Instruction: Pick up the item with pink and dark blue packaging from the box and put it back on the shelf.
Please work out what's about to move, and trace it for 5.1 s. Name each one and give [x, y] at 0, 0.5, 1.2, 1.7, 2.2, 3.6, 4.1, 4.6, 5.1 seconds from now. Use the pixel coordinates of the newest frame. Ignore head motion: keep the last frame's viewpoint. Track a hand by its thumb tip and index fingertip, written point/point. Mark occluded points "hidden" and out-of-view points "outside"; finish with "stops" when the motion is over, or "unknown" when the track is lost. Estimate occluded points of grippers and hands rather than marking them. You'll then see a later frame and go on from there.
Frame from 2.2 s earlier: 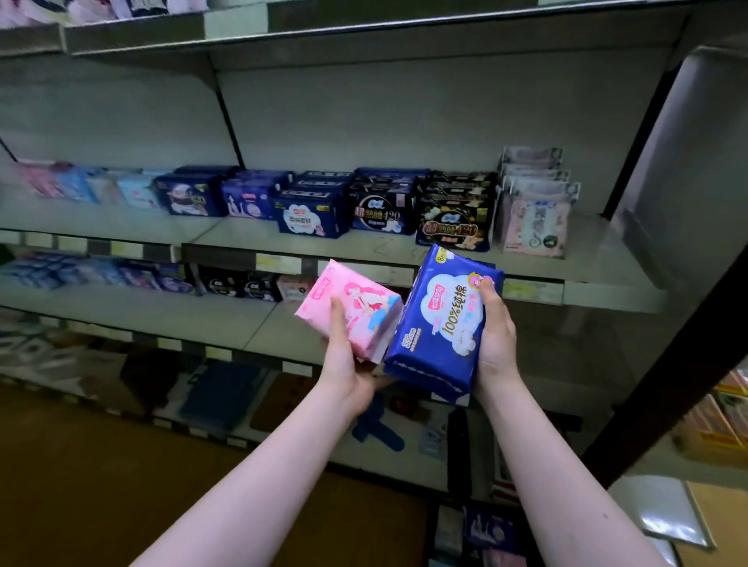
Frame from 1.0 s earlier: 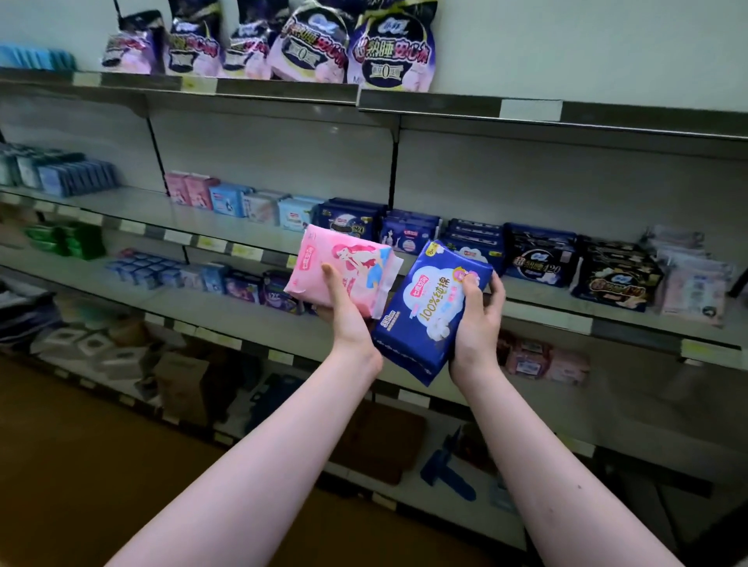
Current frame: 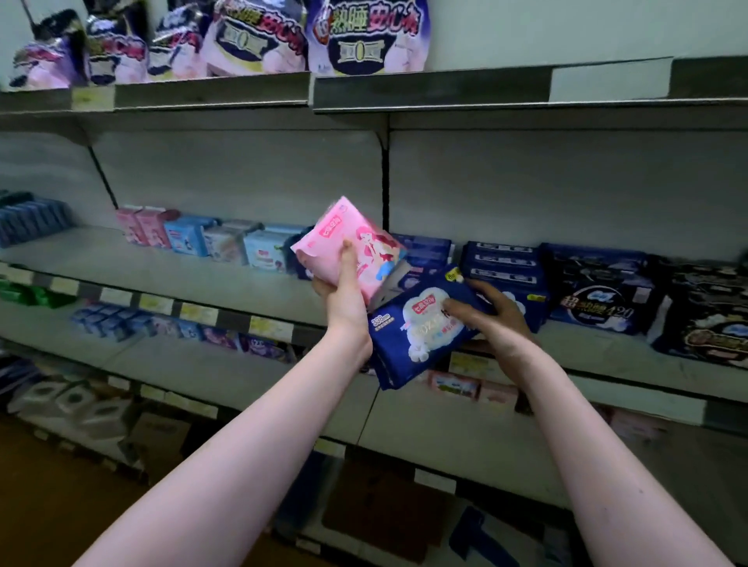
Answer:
pink sanitary pad pack: [349, 249] [448, 219] [450, 243] [445, 248] [463, 241] [283, 237] [80, 260] [57, 247] [84, 222]
dark blue pad pack with cloud print: [425, 325] [486, 308] [515, 320] [504, 322] [504, 322] [526, 313] stops
left hand: [355, 233]/[344, 264] [453, 219]/[435, 218] [438, 237]/[462, 242] [428, 241]/[460, 245] [451, 230]/[481, 242] [281, 230]/[297, 232] [63, 249]/[101, 252] [45, 235]/[71, 245] [70, 214]/[67, 219]
right hand: [443, 297]/[459, 276] [502, 294]/[529, 272] [530, 317]/[559, 295] [542, 303]/[572, 292] [549, 266]/[545, 271] [326, 220]/[327, 219] [126, 236]/[136, 239] [84, 232]/[86, 233] [98, 213]/[103, 219]

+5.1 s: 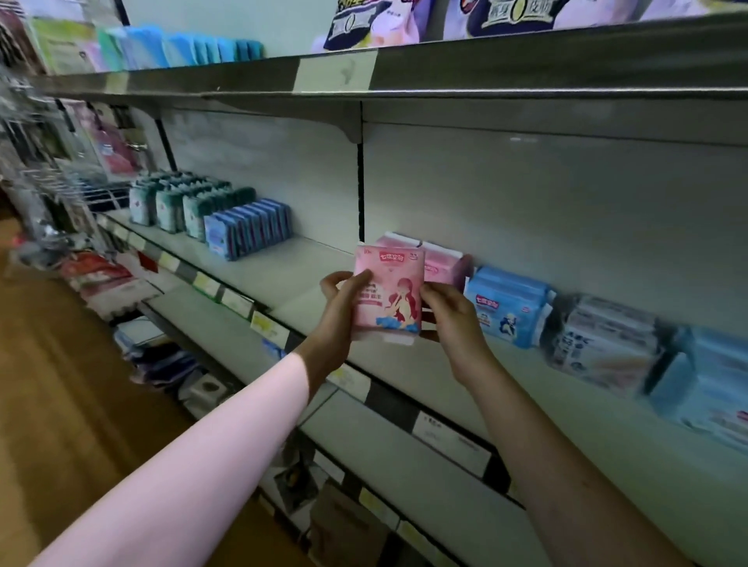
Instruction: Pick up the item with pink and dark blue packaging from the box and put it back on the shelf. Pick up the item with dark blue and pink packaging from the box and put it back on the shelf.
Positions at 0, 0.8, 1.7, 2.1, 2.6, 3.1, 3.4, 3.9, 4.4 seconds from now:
pink sanitary pad pack: [388, 291] [358, 267] [366, 271] [348, 268] [348, 268] hidden hidden hidden hidden
left hand: [371, 275]/[356, 277] [354, 256]/[363, 257] [362, 265]/[359, 263] [345, 241]/[340, 234] [559, 403]/[555, 389] unknown
right hand: [420, 282]/[412, 287] [378, 267]/[379, 262] [378, 274]/[387, 269] [393, 276]/[405, 272] [613, 458]/[626, 437] unknown

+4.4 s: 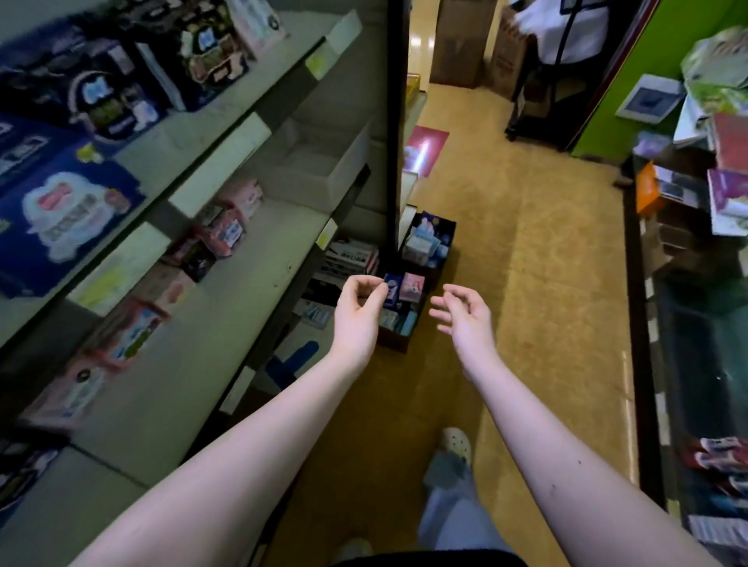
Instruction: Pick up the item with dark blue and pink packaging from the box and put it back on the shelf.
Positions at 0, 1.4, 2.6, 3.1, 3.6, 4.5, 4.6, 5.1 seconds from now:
dark blue pad pack with woman print: [392, 289] [392, 289] [396, 271] [416, 213] [404, 166] [287, 160] [283, 154] [283, 233]
pink sanitary pad pack: [411, 288] [411, 288] [426, 263] [450, 203] [446, 141] [344, 87] [336, 82] [276, 174]
left hand: [383, 283]/[382, 281] [399, 250]/[388, 256] [402, 268]/[383, 289] [425, 207]/[394, 215] [402, 149]/[367, 162] [233, 94]/[233, 147] [230, 71]/[216, 143] [214, 141]/[153, 247]
right hand: [450, 290]/[443, 283] [430, 252]/[431, 257] [425, 263]/[435, 267] [451, 201]/[459, 201] [446, 138]/[444, 132] [352, 84]/[325, 71] [335, 84]/[321, 64] [262, 96]/[230, 181]

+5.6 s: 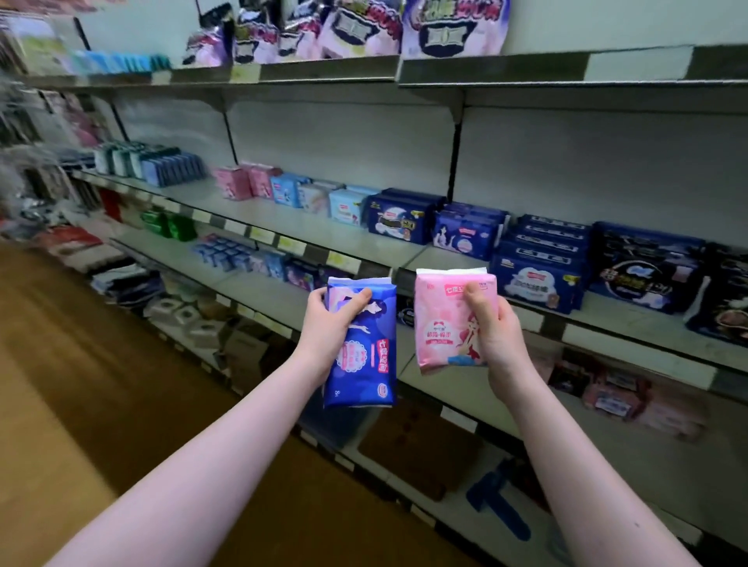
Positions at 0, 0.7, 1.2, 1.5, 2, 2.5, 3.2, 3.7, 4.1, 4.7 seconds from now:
dark blue pad pack with woman print: [361, 343] [166, 309] [138, 248] [158, 215] [146, 194] [140, 178] [188, 171] [198, 171] stops
pink sanitary pad pack: [453, 319] [248, 274] [224, 239] [220, 211] [204, 199] [193, 186] [236, 180] [251, 186] stops
left hand: [367, 290]/[344, 292] [154, 260]/[147, 268] [102, 214]/[130, 219] [127, 181]/[165, 193] [122, 164]/[158, 178] [128, 158]/[142, 162] [174, 152]/[189, 156] [187, 153]/[200, 157] stops
right hand: [464, 285]/[456, 293] [219, 243]/[244, 256] [206, 210]/[222, 227] [199, 182]/[217, 204] [182, 186]/[203, 191] [171, 174]/[189, 174] [227, 173]/[231, 168] [238, 179]/[250, 175] [239, 180]/[253, 179] [239, 177]/[256, 177]

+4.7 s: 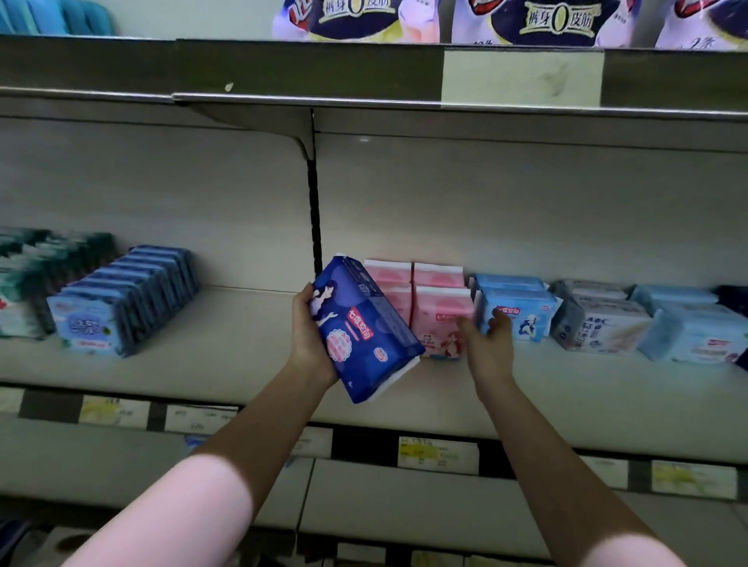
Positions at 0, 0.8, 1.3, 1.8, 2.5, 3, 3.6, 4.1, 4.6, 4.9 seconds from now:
dark blue pad pack with woman print: [363, 329] [417, 330] [623, 375] outside outside outside outside outside outside outside
left hand: [325, 281]/[356, 292] [399, 267]/[408, 279] [618, 298]/[572, 288] outside outside outside outside outside outside outside
right hand: [460, 314]/[484, 304] [431, 327]/[440, 315] [664, 381]/[657, 373] outside outside outside outside outside outside outside

